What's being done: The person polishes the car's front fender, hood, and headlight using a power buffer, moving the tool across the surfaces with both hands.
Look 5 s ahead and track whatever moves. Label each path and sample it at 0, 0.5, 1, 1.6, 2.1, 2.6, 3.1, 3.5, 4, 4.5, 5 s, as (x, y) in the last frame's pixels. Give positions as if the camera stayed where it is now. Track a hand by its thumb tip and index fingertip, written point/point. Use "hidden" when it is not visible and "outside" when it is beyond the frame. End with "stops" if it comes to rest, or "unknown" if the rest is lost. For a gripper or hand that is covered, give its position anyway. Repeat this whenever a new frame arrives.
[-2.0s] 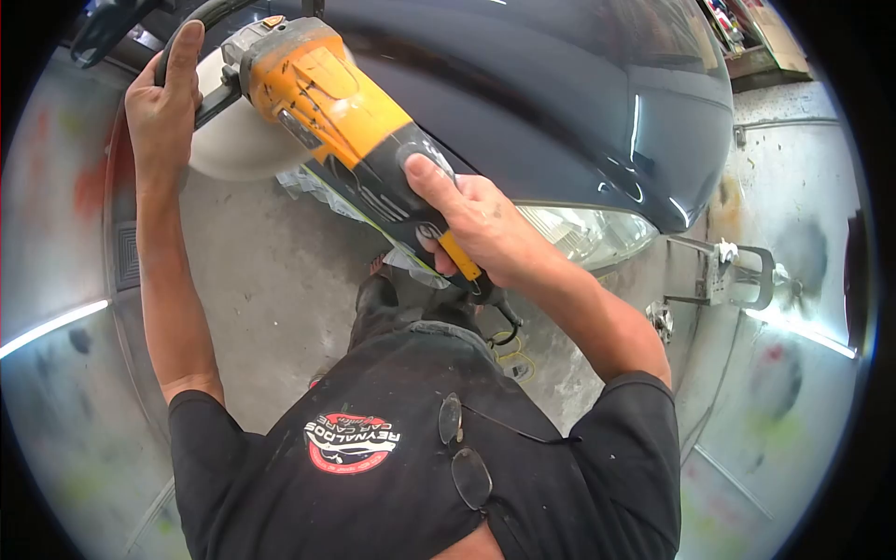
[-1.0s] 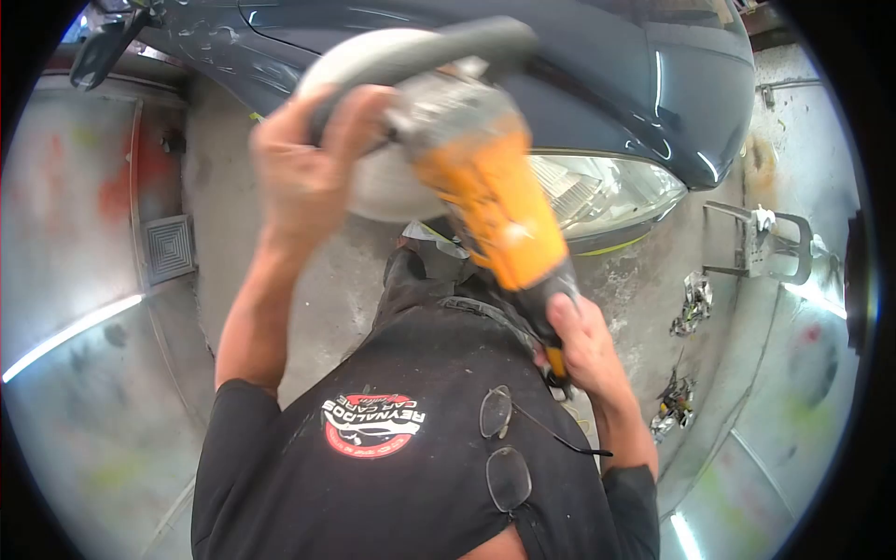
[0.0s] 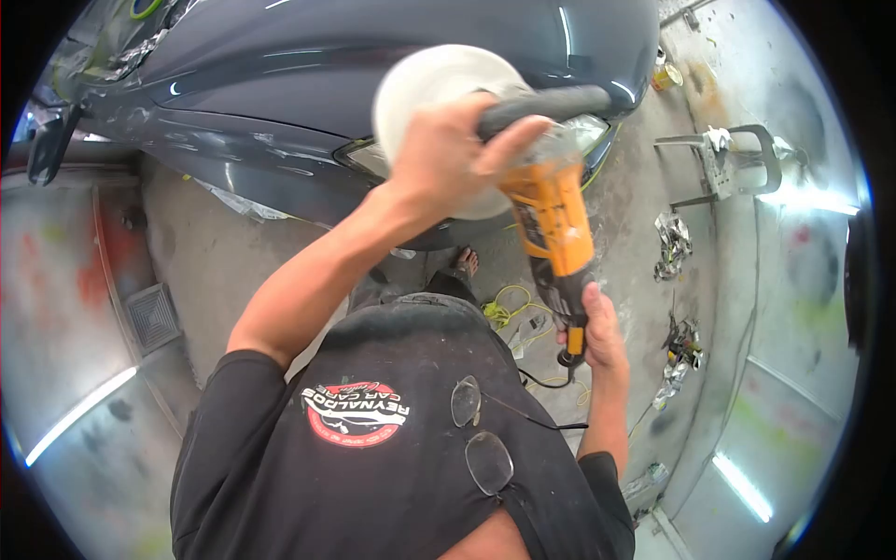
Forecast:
orange power buffer with white pad: (540, 193) (394, 182) (553, 187) (523, 178) (120, 164) (237, 171) (458, 170) (145, 158) (268, 141) (583, 202) (383, 152)
left hand: (543, 132)/(517, 121) (302, 115)/(308, 110) (534, 127)/(516, 121) (468, 95)/(452, 101) (64, 164)/(79, 179) (145, 142)/(162, 129) (398, 89)/(388, 96) (78, 153)/(96, 167) (169, 118)/(183, 125) (618, 172)/(589, 149) (294, 108)/(292, 111)
right hand: (595, 283)/(560, 299) (493, 267)/(483, 293) (617, 269)/(591, 292) (612, 273)/(584, 299) (170, 182)/(211, 222) (359, 234)/(371, 265) (578, 267)/(545, 290) (210, 176)/(245, 216) (375, 207)/(392, 250) (587, 280)/(550, 284) (487, 243)/(476, 263)

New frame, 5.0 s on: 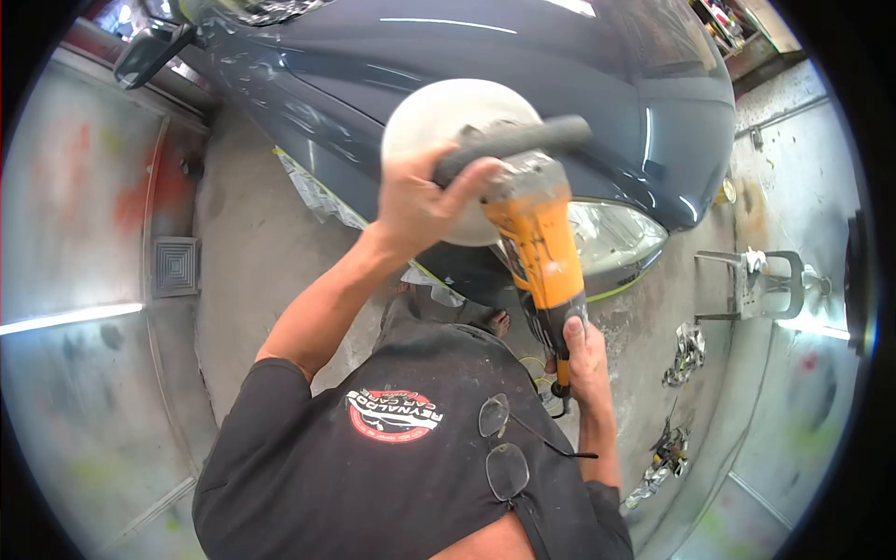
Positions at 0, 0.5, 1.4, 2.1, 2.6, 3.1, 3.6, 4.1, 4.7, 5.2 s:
orange power buffer with white pad: (529, 221) (302, 108) (646, 318) (625, 284) (381, 251) (380, 307) (433, 301) (462, 284) (354, 257) (385, 253)
left hand: (495, 164)/(480, 161) (216, 60)/(227, 84) (681, 293)/(668, 272) (660, 264)/(643, 242) (331, 262)/(317, 277) (344, 320)/(335, 332) (420, 318)/(403, 337) (466, 302)/(436, 317) (270, 271)/(267, 272) (317, 230)/(312, 232)
right hand: (574, 315)/(551, 328) (359, 150)/(382, 209) (628, 378)/(597, 381) (604, 357)/(573, 356) (450, 319)/(449, 307) (452, 334)/(443, 335) (484, 340)/(469, 336) (503, 336)/(492, 326) (403, 356)/(417, 335) (381, 360)/(408, 361)

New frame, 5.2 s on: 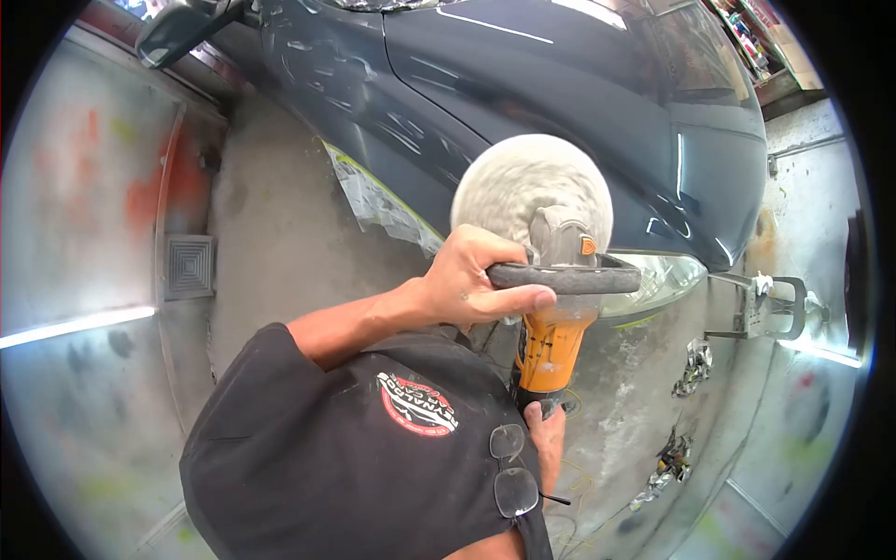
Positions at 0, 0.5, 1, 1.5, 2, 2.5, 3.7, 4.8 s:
orange power buffer with white pad: (557, 308) (558, 313) (363, 160) (254, 92) (376, 153) (257, 99) (221, 81) (283, 129)
left hand: (546, 299)/(513, 291) (550, 292)/(533, 287) (303, 102)/(308, 115) (214, 42)/(228, 62) (351, 58)/(369, 87) (201, 79)/(207, 84) (177, 66)/(182, 70) (228, 102)/(237, 104)
right hand: (527, 401)/(531, 396) (548, 414)/(534, 404) (365, 293)/(391, 325) (268, 177)/(292, 223) (396, 300)/(385, 335) (224, 179)/(268, 217) (197, 138)/(236, 176) (251, 230)/(295, 261)

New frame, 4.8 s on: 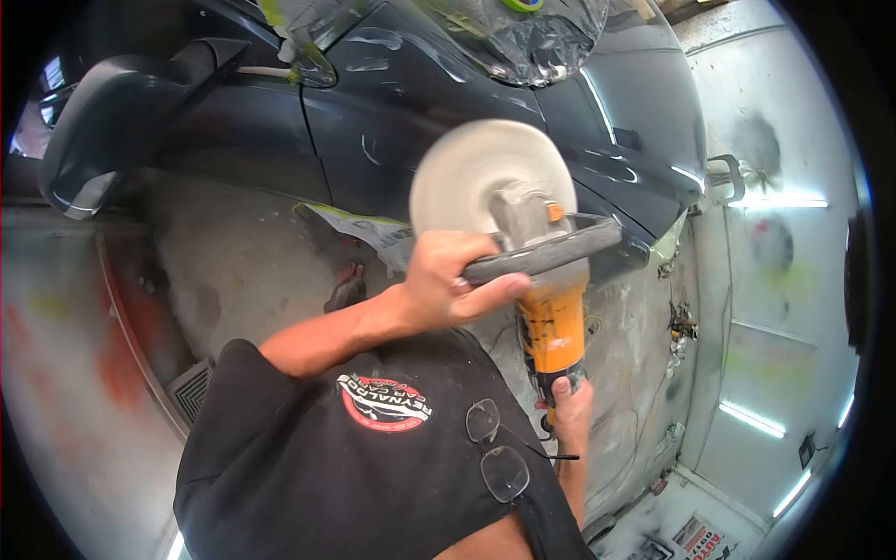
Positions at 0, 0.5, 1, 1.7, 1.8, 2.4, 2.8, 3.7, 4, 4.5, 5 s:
orange power buffer with white pad: (546, 280) (421, 212) (433, 234) (450, 217) (471, 227) (486, 191) (523, 230) (537, 241) (506, 258) (392, 216) (445, 207)
left hand: (521, 285)/(490, 273) (309, 270)/(310, 245) (334, 284)/(329, 264) (378, 271)/(343, 245) (423, 272)/(376, 247) (455, 200)/(395, 183) (534, 209)/(485, 201) (532, 235)/(480, 220) (447, 286)/(416, 266) (260, 275)/(281, 252) (309, 263)/(319, 232)
right hand: (561, 381)/(550, 372) (482, 328)/(506, 294) (488, 342)/(511, 311) (493, 336)/(496, 303) (504, 344)/(500, 315) (528, 323)/(504, 308) (557, 341)/(523, 332) (571, 349)/(544, 342) (534, 369)/(534, 353) (463, 332)/(501, 299) (497, 333)/(524, 302)

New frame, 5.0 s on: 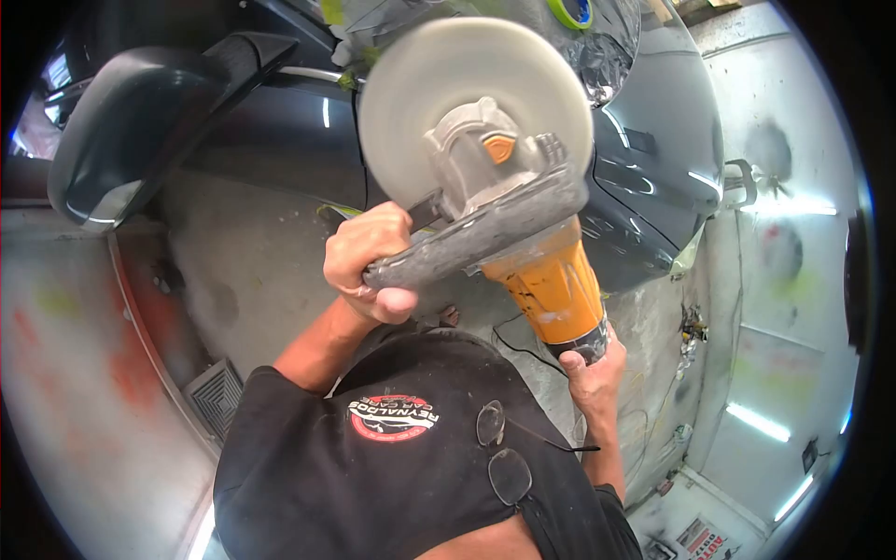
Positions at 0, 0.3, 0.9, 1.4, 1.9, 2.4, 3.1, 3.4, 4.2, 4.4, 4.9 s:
orange power buffer with white pad: (525, 238) (516, 255) (486, 252) (503, 255) (538, 226) (623, 261) (695, 242) (693, 237) (667, 245) (692, 246) (691, 241)
left hand: (412, 303)/(401, 261) (428, 335)/(399, 285) (344, 322)/(361, 297) (433, 332)/(403, 294) (583, 278)/(515, 227) (673, 275)/(646, 260) (741, 213)/(711, 203) (734, 198)/(693, 201) (723, 214)/(690, 212) (733, 202)/(697, 205) (736, 185)/(689, 193)
right hand: (564, 356)/(577, 321) (561, 361)/(568, 327) (550, 364)/(581, 327) (557, 365)/(561, 326) (576, 359)/(543, 331) (643, 364)/(601, 360) (725, 319)/(691, 336) (733, 314)/(698, 334) (701, 333)/(655, 344) (726, 332)/(689, 350) (731, 328)/(691, 347)

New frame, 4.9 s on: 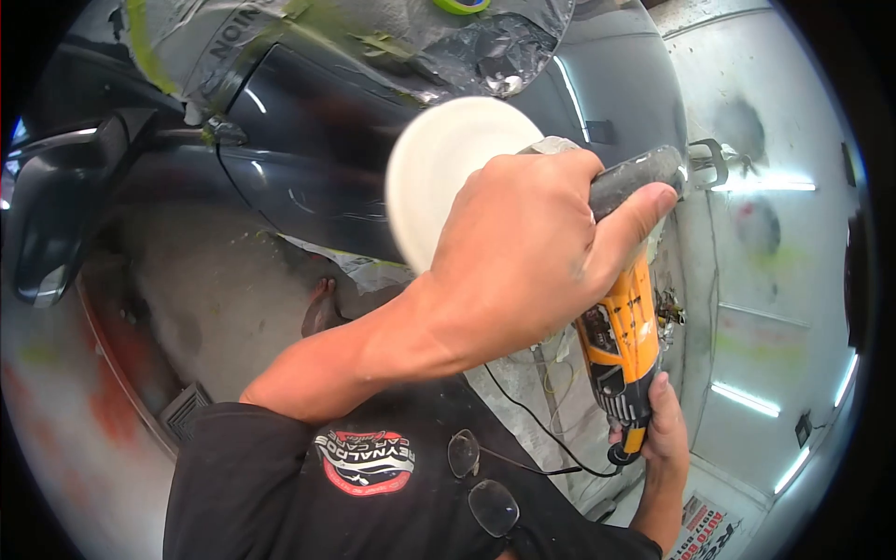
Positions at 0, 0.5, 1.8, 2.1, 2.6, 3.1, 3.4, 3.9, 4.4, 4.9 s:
orange power buffer with white pad: (599, 273) (461, 269) (620, 246) (610, 245) (634, 215) (610, 246) (613, 243) (424, 296) (435, 326) (472, 347)
left hand: (653, 206)/(574, 222) (490, 249)/(425, 172) (669, 154)/(602, 182) (665, 144)/(589, 177) (670, 129)/(621, 139) (657, 156)/(596, 163) (664, 149)/(598, 162) (382, 282)/(361, 249) (392, 369)/(349, 332) (440, 344)/(420, 328)
right hand: (666, 370)/(617, 384) (565, 398)/(503, 381) (688, 356)/(638, 370) (677, 365)/(620, 385) (691, 336)/(643, 353) (670, 368)/(619, 379) (667, 365)/(617, 375) (489, 443)/(454, 415) (454, 420)/(449, 398) (498, 445)/(487, 439)

